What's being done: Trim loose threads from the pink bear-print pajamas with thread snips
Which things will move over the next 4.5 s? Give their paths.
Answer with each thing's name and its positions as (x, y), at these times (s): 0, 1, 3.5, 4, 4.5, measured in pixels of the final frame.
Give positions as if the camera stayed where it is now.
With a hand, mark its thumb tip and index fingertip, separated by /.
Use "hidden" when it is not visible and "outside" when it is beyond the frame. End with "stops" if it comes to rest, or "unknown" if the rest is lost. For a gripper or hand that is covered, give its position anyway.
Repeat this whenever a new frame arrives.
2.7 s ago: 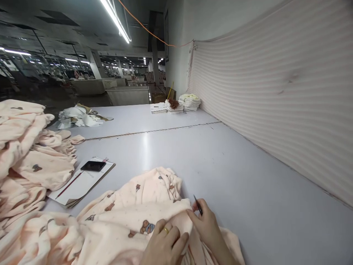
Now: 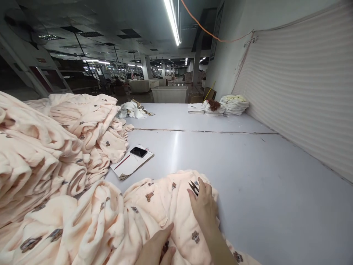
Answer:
black thread snips: (194, 188) (209, 190) (237, 264) outside outside
pink bear-print pajama garment: (165, 217) (174, 210) (188, 245) (186, 251) (184, 250)
left hand: (169, 247)/(173, 224) (191, 230)/(192, 210) unknown
right hand: (191, 192)/(191, 186) (203, 188)/(203, 182) (232, 257)/(221, 260) outside outside

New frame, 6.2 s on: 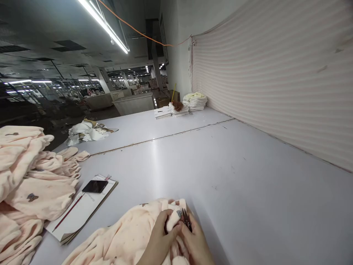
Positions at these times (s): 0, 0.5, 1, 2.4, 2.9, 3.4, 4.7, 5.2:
black thread snips: hidden (194, 231) (188, 238) (178, 246) (188, 255) (166, 263) outside outside
pink bear-print pajama garment: (141, 236) (136, 247) (133, 254) (127, 262) outside outside outside outside
left hand: (180, 224)/(179, 216) (175, 234)/(175, 225) (173, 244)/(175, 231) (163, 253)/(169, 238) outside/(170, 253) outside/(126, 264) outside unknown

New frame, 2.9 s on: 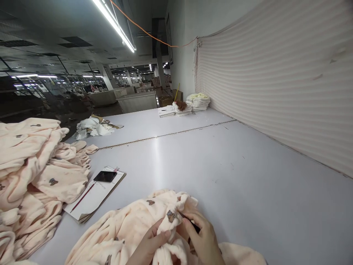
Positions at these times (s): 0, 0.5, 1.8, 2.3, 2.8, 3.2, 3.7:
black thread snips: (193, 225) (174, 232) (178, 243) (160, 238) outside outside outside
pink bear-print pajama garment: (143, 228) (141, 236) (131, 258) outside outside outside outside
left hand: (173, 227)/(180, 221) (144, 244)/(142, 233) outside unknown
right hand: (184, 220)/(180, 218) (167, 225)/(166, 223) (172, 241)/(171, 243) (156, 243)/(155, 243) outside outside outside

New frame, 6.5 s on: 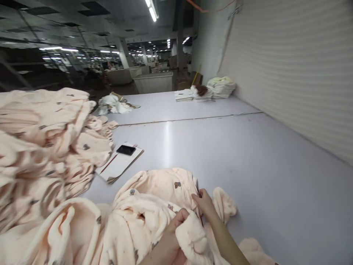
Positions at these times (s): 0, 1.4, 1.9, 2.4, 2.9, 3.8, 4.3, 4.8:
black thread snips: (199, 193) (234, 229) (229, 247) (216, 253) (216, 248) (215, 259) outside outside
pink bear-print pajama garment: (163, 217) (183, 235) (187, 231) (184, 237) (181, 239) (180, 246) (170, 247) (162, 246)
left hand: (196, 220)/(189, 229) (189, 251)/(193, 247) (207, 248)/(209, 245) (208, 247)/(210, 239) (200, 242)/(205, 238) (175, 245)/(175, 231) (168, 255)/(173, 242) outside/(173, 243)
right hand: (196, 189)/(197, 191) (227, 226)/(226, 229) (222, 243)/(219, 233) (215, 251)/(208, 242) (214, 247)/(209, 238) (209, 251)/(203, 242) outside outside/(173, 264)

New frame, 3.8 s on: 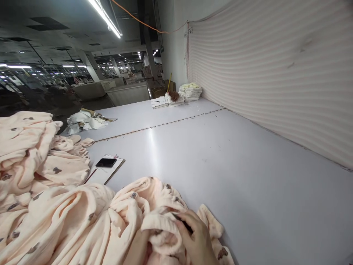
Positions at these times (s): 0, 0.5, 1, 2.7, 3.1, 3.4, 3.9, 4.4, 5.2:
black thread snips: (184, 225) (162, 252) (163, 243) (197, 180) (187, 186) (185, 190) (181, 209) (180, 208) (166, 215)
pink bear-print pajama garment: (157, 225) (150, 229) (143, 231) (145, 226) (149, 225) (151, 221) (155, 221) (152, 224) (148, 222)
left hand: (152, 224)/(154, 216) (146, 233)/(151, 224) (146, 243)/(154, 228) unknown
right hand: (179, 220)/(176, 216) (156, 251)/(156, 246) (155, 246)/(154, 243) (191, 179)/(191, 178) (181, 190)/(180, 194) (180, 193)/(181, 198) (179, 210)/(176, 203) (179, 209)/(175, 206) (167, 217)/(160, 208)

